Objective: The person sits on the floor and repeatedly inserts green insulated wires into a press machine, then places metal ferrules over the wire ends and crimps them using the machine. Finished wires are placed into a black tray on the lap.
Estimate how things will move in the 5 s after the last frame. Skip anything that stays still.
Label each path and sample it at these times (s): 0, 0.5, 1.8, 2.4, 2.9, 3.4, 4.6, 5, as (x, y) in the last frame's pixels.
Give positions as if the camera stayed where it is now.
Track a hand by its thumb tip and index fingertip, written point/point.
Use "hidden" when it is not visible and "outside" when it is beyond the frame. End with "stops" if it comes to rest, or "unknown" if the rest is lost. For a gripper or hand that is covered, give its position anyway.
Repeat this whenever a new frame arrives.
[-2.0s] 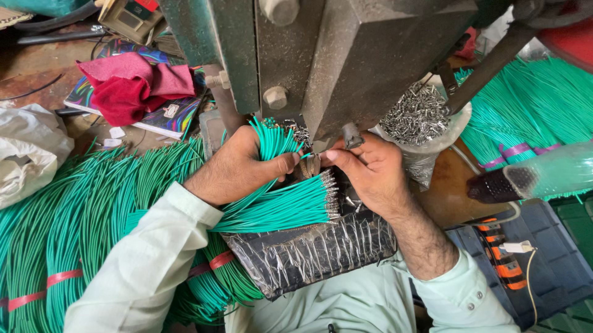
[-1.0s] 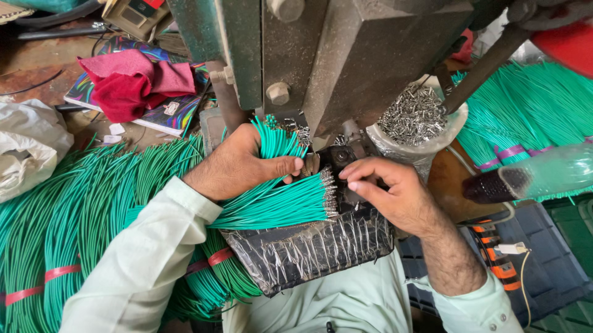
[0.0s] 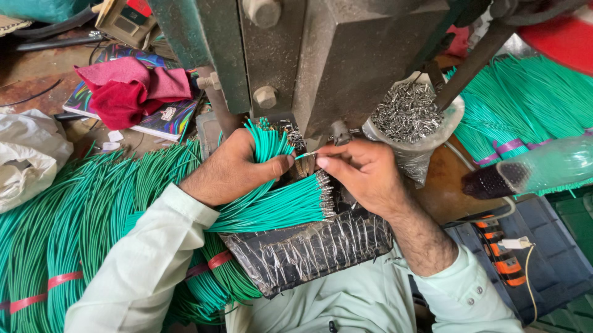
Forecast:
right hand: (325, 165)/(321, 157) (353, 164)/(347, 161) (357, 204)/(353, 199) (322, 157)/(321, 154) (340, 161)/(333, 154) (416, 112)/(412, 106) (324, 155)/(320, 150) (323, 153)/(323, 154)

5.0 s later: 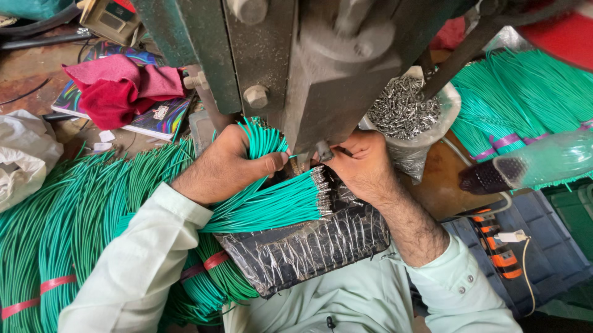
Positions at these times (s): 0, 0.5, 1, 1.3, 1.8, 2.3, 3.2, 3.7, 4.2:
left hand: (284, 159)/(284, 159) (286, 164)/(289, 163) (286, 164)/(285, 164) (284, 161)/(280, 166) (286, 160)/(280, 164) (291, 173)/(291, 169) (286, 164)/(289, 155) (287, 160)/(285, 157) (289, 163)/(288, 164)
right hand: (317, 150)/(317, 151) (336, 180)/(337, 172) (331, 153)/(327, 149) (321, 153)/(318, 147) (317, 154)/(317, 151) (357, 175)/(353, 166) (317, 151)/(314, 148) (316, 153)/(316, 152) (345, 177)/(341, 169)

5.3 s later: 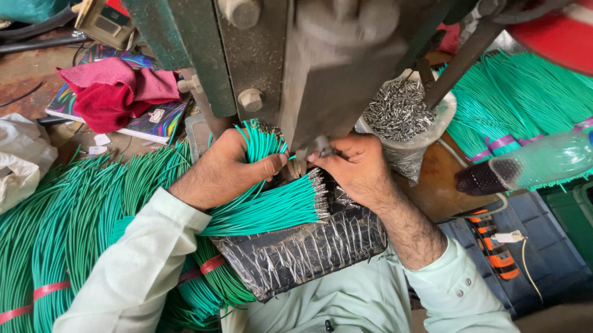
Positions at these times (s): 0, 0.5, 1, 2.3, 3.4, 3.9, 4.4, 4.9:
right hand: (313, 156)/(314, 155) (346, 180)/(346, 174) (319, 156)/(316, 153) (355, 184)/(353, 177) (313, 157)/(310, 154) (359, 192)/(357, 186) (361, 179)/(358, 173) (315, 156)/(314, 155)

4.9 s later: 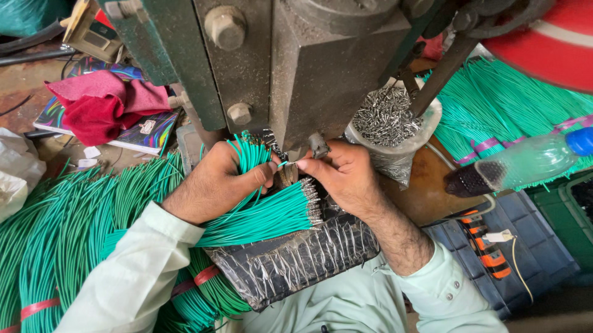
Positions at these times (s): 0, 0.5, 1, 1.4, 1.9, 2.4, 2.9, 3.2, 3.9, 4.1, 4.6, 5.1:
left hand: (272, 169)/(274, 176) (272, 173)/(275, 177) (273, 171)/(277, 172) (275, 179)/(280, 175) (276, 172)/(272, 174) (273, 170)/(270, 173) (275, 176)/(275, 178) (279, 180)/(274, 185) (269, 175)/(271, 175) (270, 175)/(271, 174) (269, 174)/(270, 174) (277, 179)/(275, 181)
right hand: (306, 163)/(304, 161) (302, 163)/(303, 164) (304, 164)/(303, 164) (333, 196)/(329, 192) (313, 162)/(310, 155) (304, 166)/(307, 165) (337, 208)/(335, 200) (342, 181)/(338, 172) (308, 163)/(305, 160) (303, 164)/(305, 162) (305, 168)/(303, 162) (349, 199)/(346, 193)

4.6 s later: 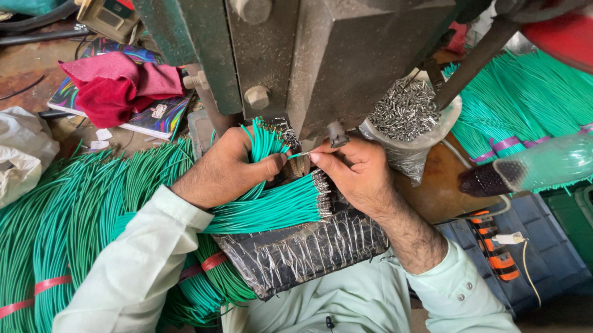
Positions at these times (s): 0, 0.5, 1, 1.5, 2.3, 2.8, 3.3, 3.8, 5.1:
right hand: (318, 159)/(316, 153) (361, 192)/(359, 186) (321, 155)/(320, 152) (318, 159)/(316, 154) (343, 154)/(337, 150) (317, 156)/(319, 156) (356, 192)/(349, 183) (331, 156)/(326, 148) (342, 163)/(338, 157)

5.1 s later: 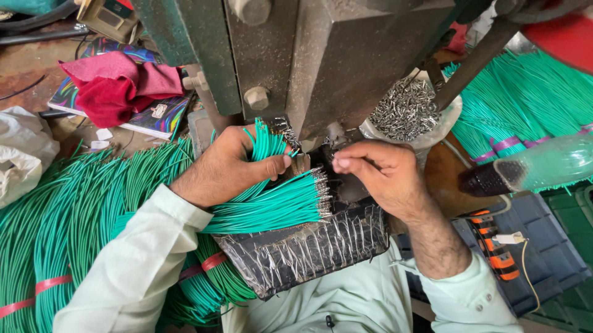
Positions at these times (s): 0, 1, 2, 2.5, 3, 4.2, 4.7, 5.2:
handful of metal ferrules: hidden (378, 116) (348, 196) stops
left hand: (288, 163)/(287, 163) (293, 182)/(288, 164) (292, 172)/(293, 166) (292, 172)/(287, 170) (286, 161)/(278, 169) (287, 162)/(282, 167) (287, 160)/(280, 167) (286, 168)/(287, 166)
right hand: (342, 162)/(337, 156) (386, 121)/(382, 110) (378, 176)/(371, 169) (360, 182)/(362, 177) (317, 154)/(314, 152) (336, 157)/(330, 150) (317, 152)/(317, 153) (361, 190)/(361, 183)

